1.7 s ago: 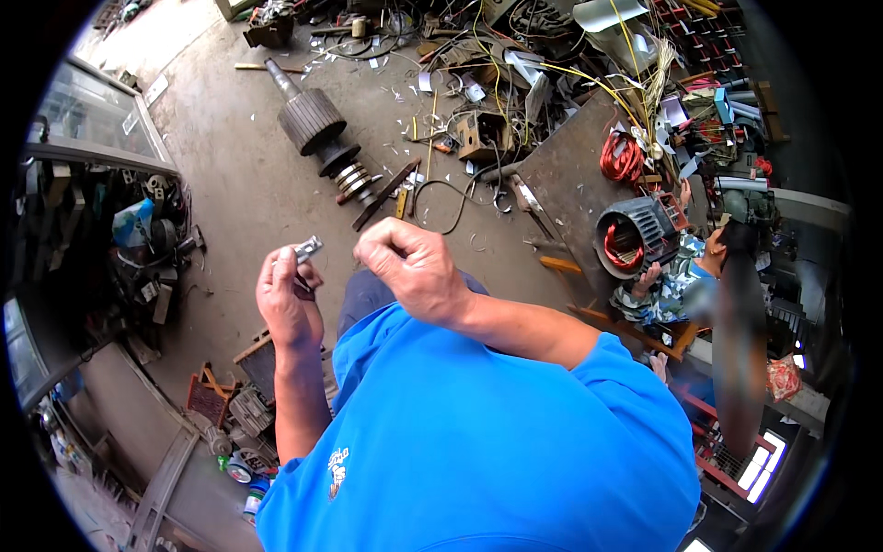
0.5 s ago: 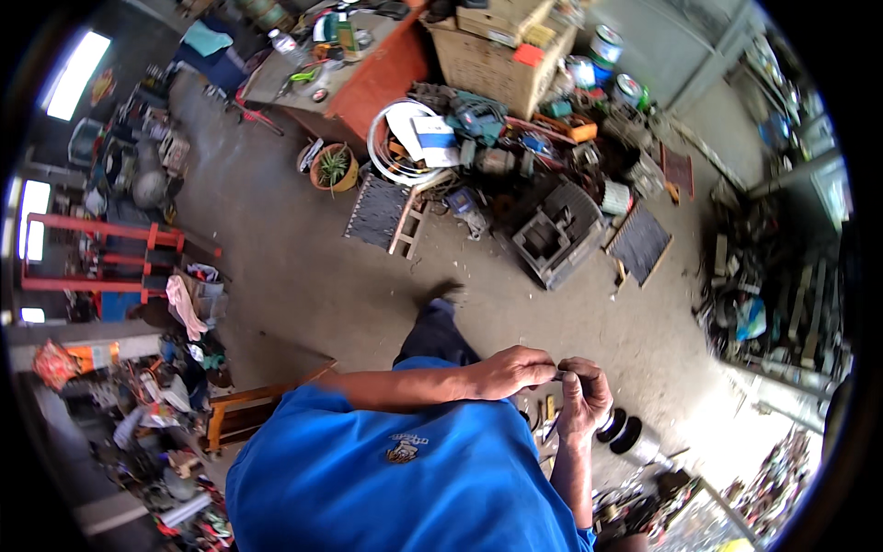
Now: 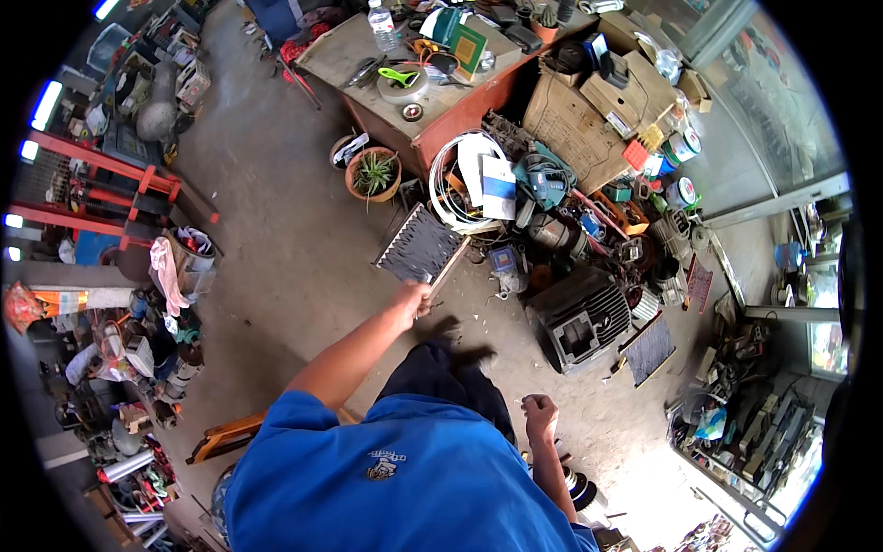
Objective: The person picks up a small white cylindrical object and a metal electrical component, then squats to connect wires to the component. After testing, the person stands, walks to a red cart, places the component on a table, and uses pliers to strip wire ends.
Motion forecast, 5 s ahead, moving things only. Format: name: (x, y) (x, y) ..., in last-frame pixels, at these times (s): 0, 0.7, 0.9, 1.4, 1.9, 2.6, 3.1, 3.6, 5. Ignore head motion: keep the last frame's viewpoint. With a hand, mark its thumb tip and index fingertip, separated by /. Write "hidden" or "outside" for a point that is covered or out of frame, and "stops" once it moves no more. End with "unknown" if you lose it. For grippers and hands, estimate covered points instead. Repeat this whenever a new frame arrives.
small shiny metal tool: (425, 280) (357, 178) (343, 97) hidden hidden hidden hidden hidden hidden
left hand: (429, 291)/(426, 293) (360, 180)/(357, 184) (347, 104)/(340, 110) (372, 264)/(367, 263) (382, 227)/(387, 222) (413, 301)/(412, 303) (523, 347)/(521, 350) (513, 325)/(507, 324) (660, 451)/(660, 447)
right hand: (531, 400)/(527, 403) (538, 406)/(537, 403) (484, 425)/(484, 424) (446, 426)/(440, 433) (424, 447)/(417, 448) (415, 480)/(415, 479) (452, 499)/(449, 497) (459, 487)/(457, 486) (522, 499)/(520, 496)

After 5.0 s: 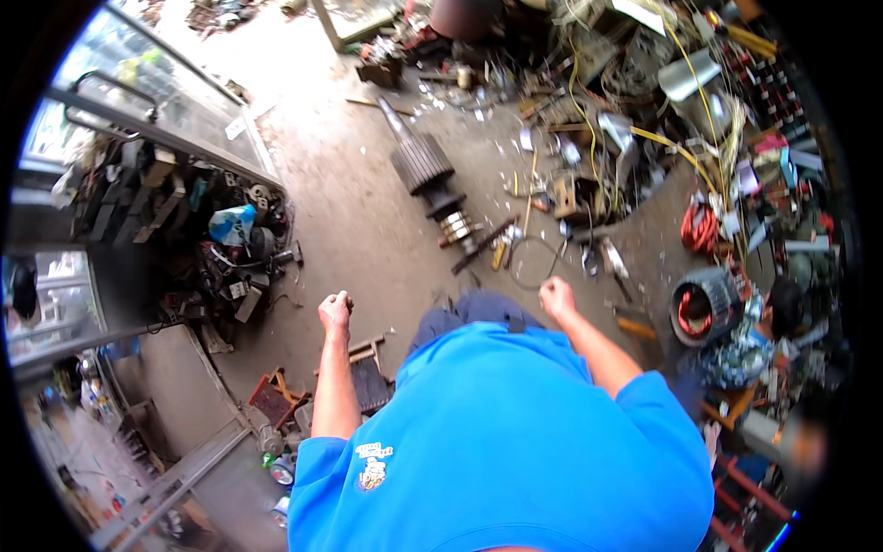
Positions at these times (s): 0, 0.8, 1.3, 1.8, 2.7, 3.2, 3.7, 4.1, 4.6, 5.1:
left hand: (345, 296)/(347, 304) (345, 328)/(345, 330) (295, 170)/(299, 173) (273, 206)/(278, 212) (197, 66)/(199, 71) (209, 59)/(207, 62) (221, 18)/(219, 22) (205, 38)/(205, 42) (194, 33)/(195, 37) (180, 54)/(182, 56)
right hand: (543, 288)/(543, 289) (509, 266)/(508, 269) (485, 234)/(485, 236) (385, 88)/(389, 92) (309, 33)/(317, 35) (285, 24)/(285, 28) (263, 38)/(262, 42) outside outside outside

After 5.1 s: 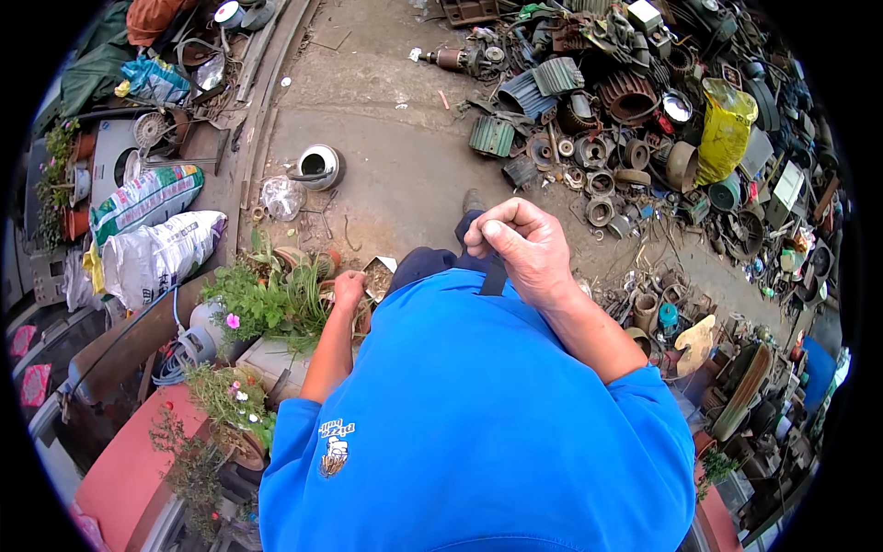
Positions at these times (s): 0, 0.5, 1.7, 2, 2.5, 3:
left hand: (365, 276)/(367, 282) (348, 209)/(353, 214) outside outside outside unknown
right hand: (491, 225)/(482, 227) (460, 61)/(460, 63) outside outside outside outside

